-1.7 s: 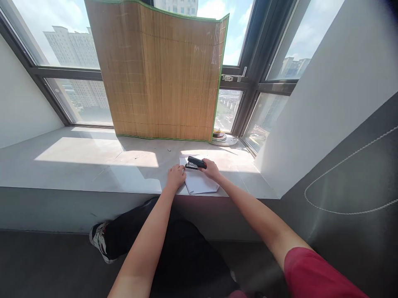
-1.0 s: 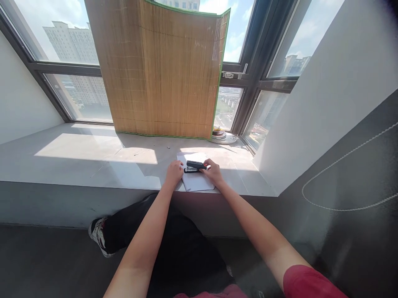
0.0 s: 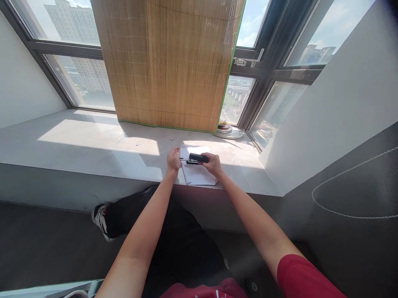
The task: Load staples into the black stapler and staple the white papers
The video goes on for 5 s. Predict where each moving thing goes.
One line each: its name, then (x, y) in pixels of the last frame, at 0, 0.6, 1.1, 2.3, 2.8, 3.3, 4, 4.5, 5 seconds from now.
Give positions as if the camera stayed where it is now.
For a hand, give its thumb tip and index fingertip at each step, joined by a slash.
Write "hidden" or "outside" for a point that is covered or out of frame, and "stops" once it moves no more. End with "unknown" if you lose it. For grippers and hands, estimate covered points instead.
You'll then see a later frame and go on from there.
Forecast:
small strip of staples: hidden (173, 160) (173, 157) hidden (222, 147) stops
small strip of staples: (172, 140) (172, 140) (172, 140) (172, 140) (172, 140) (173, 139) (187, 146) (182, 145) (181, 149)
right hand: (199, 161)/(199, 157) (195, 160)/(194, 157) (189, 158)/(190, 156) unknown

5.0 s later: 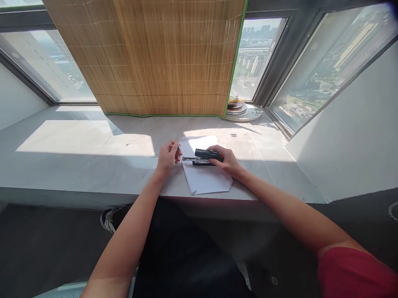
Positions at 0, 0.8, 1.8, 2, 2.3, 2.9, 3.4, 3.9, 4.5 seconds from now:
black stapler: (208, 156) (206, 159) (208, 157) (208, 158) (210, 154) (208, 164) (224, 147) (238, 143) (230, 151)
white papers: (206, 167) (206, 167) (206, 167) (206, 167) (206, 167) (206, 167) (206, 167) (200, 172) (196, 174)
left hand: (181, 141)/(180, 147) (183, 151)/(185, 151) (191, 159)/(192, 159) (191, 162)/(192, 161) (191, 158)/(191, 159) (203, 170)/(198, 162) (197, 157)/(196, 155) (196, 163)/(196, 159) (193, 163)/(193, 154)
right hand: (209, 159)/(206, 152) (208, 162)/(206, 155) (209, 159)/(207, 152) (209, 159)/(207, 152) (211, 156)/(209, 149) (212, 167)/(206, 158) (227, 149)/(226, 141) (238, 145)/(236, 137) (230, 153)/(226, 147)

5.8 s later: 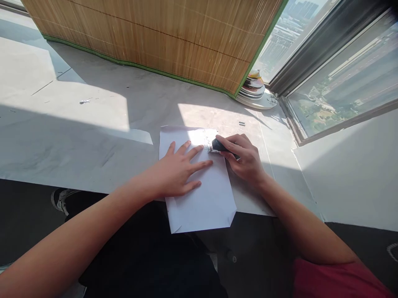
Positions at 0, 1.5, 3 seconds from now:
black stapler: (223, 147) (211, 152) (237, 148)
left hand: (202, 182)/(213, 164) (202, 183)/(212, 162) (195, 173)/(205, 158)
right hand: (224, 150)/(213, 137) (222, 153)/(209, 140) (236, 145)/(231, 132)

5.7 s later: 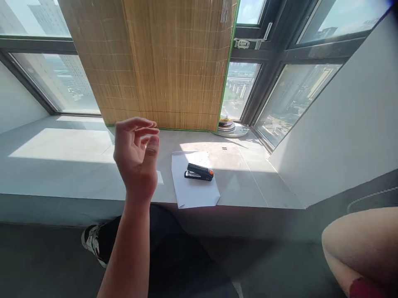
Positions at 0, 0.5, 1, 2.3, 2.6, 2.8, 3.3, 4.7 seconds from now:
black stapler: (199, 172) (198, 171) (230, 173) (159, 167) (159, 167) (159, 167) (159, 167) (197, 171)
white papers: (195, 180) (195, 180) (223, 181) (162, 176) (164, 176) (180, 177) (192, 177) (192, 177)
left hand: (160, 133)/(151, 124) (171, 160)/(175, 160) (176, 161)/(179, 164) (172, 202)/(168, 207) (167, 195)/(169, 199) (165, 184)/(163, 191) (175, 168)/(180, 164) (175, 164)/(182, 165)

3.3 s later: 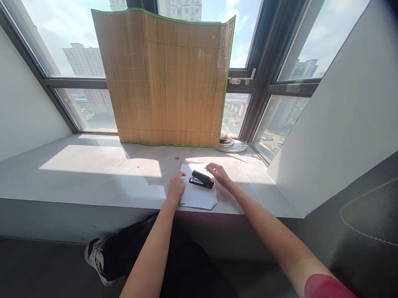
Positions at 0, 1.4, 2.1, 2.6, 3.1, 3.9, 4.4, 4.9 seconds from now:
small strip of staples: hidden hidden hidden (171, 186) (176, 183) (219, 166) (221, 161) (220, 162)
left hand: (183, 180)/(187, 177) (183, 176)/(189, 178) (173, 174)/(179, 173) (169, 176)/(172, 173) (169, 169)/(177, 169) (164, 168)/(169, 170) (179, 160)/(180, 158) (180, 162)/(181, 162)
right hand: (205, 168)/(203, 171) (215, 175)/(217, 182) (201, 184)/(195, 183) (202, 182)/(200, 178) (190, 185)/(188, 182) (220, 162)/(218, 161) (224, 161)/(223, 158) (220, 162)/(218, 161)

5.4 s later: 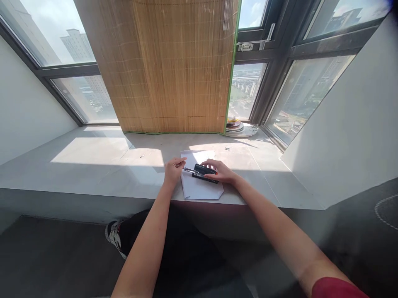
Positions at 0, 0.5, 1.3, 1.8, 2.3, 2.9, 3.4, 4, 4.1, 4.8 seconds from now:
left hand: (186, 163)/(187, 158) (192, 165)/(192, 160) (195, 170)/(196, 164) (193, 171)/(195, 169) (193, 169)/(193, 168) (190, 164)/(190, 165) (193, 171)/(194, 170) (194, 170)/(193, 170) (194, 171)/(193, 170) (199, 179)/(196, 172)

